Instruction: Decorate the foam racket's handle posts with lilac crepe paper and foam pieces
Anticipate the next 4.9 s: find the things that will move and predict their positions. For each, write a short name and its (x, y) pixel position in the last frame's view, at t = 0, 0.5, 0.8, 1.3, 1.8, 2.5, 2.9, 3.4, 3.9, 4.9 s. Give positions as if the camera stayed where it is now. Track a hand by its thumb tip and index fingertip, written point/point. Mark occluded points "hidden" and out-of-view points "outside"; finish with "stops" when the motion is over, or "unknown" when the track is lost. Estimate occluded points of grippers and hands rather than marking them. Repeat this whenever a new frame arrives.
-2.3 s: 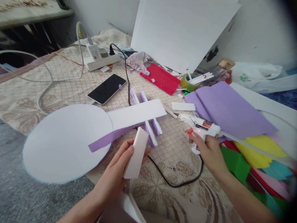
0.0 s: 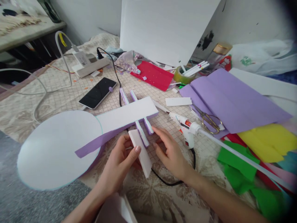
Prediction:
left hand: (143, 144)/(140, 139) (143, 140)/(140, 140) (142, 142)/(135, 142) (144, 145)/(141, 142) (143, 144)/(140, 140) (144, 146)/(141, 139) (145, 147)/(141, 141) (146, 146)/(141, 142) (145, 145)/(140, 146) (145, 143)/(141, 145)
right hand: (156, 144)/(150, 128) (155, 147)/(154, 126) (154, 154)/(153, 131) (152, 157)/(150, 133) (152, 156)/(145, 142) (148, 155)/(142, 139) (149, 156)/(141, 139) (151, 158)/(141, 140) stops

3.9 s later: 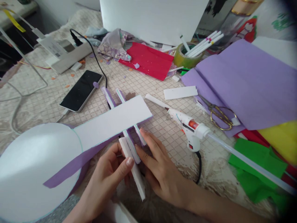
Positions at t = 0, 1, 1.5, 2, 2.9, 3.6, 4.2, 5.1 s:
left hand: (136, 157)/(133, 155) (136, 155)/(134, 153) (137, 155)/(134, 153) (137, 155)/(134, 153) (137, 156)/(134, 153) (134, 155)/(135, 150) (137, 160)/(124, 160) (136, 161)/(130, 162)

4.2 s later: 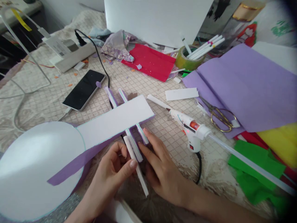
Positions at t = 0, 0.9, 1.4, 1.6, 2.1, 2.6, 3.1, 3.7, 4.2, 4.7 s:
wide white foam rectangle: (136, 166) (134, 169) (137, 167) (137, 167) (136, 167) (134, 169) (130, 169) (130, 178) (119, 186) (117, 191)
left hand: (139, 159)/(126, 159) (138, 160)/(132, 161) (140, 160)/(137, 158) (141, 159)/(137, 159) (141, 160)/(137, 159) (138, 163)/(134, 159) (132, 167)/(133, 154) (133, 175)/(129, 170) (115, 179)/(110, 181) (108, 188)/(106, 188)
right hand: (148, 165)/(137, 144) (149, 166)/(136, 147) (149, 166)/(136, 146) (149, 165)/(135, 145) (150, 166)/(135, 145) (151, 165)/(137, 146) (151, 165)/(137, 146) (148, 164)/(136, 147) (151, 162)/(136, 148) (147, 166)/(142, 157)

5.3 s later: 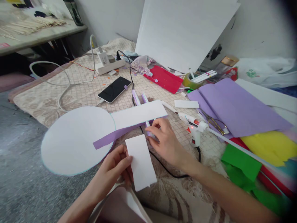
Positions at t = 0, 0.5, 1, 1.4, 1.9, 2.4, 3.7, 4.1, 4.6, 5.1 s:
wide white foam rectangle: (141, 162) (141, 161) (147, 167) (158, 185) (152, 173) (145, 175) (143, 154) stops
left hand: (136, 155)/(130, 160) (136, 155)/(130, 160) (142, 162)/(136, 167) (151, 181)/(147, 185) (145, 169)/(142, 174) (139, 171)/(133, 178) (136, 149)/(132, 156) stops
right hand: (151, 136)/(145, 133) (160, 141)/(158, 145) (157, 145)/(157, 150) (168, 157)/(174, 167) (179, 141)/(178, 146) (165, 143)/(159, 137) (158, 122)/(159, 128) (177, 107)/(172, 114) (164, 119)/(165, 120) (154, 119)/(155, 122)

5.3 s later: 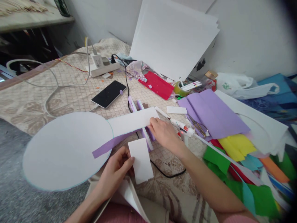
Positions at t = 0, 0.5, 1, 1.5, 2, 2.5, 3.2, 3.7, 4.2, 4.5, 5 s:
wide white foam rectangle: (141, 160) (141, 162) (141, 162) (143, 163) (147, 159) (151, 154) (157, 152) (153, 150) (151, 153) (147, 153) (147, 153)
left hand: (136, 156)/(131, 162) (137, 158)/(131, 163) (136, 157)/(130, 163) (135, 156)/(130, 162) (138, 155)/(132, 160) (139, 150)/(133, 156) (144, 149)/(136, 154) (141, 149)/(134, 153) (141, 150)/(134, 156) (134, 149)/(128, 144) (168, 148)/(163, 148)
right hand: (150, 126)/(151, 126) (158, 118)/(157, 123) (164, 134)/(165, 134) (165, 143)/(168, 153) (166, 146)/(164, 147) (168, 151)/(164, 144) (171, 150)/(169, 149) (170, 153)/(167, 146) (172, 149)/(169, 152) (175, 144)/(166, 147) (179, 147)/(164, 147)

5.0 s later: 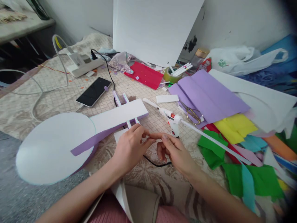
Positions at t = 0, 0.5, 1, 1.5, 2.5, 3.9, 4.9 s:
left hand: (152, 139)/(148, 139) (144, 123)/(143, 131) (140, 114)/(145, 115) (156, 134)/(158, 139) (163, 136)/(164, 140) (156, 132)/(160, 134) (138, 143)/(139, 142)
right hand: (161, 136)/(149, 138) (167, 135)/(154, 129) (170, 141)/(158, 143) (172, 141)/(161, 137) (170, 144)/(162, 136) (166, 155)/(162, 134) (172, 133)/(176, 127)

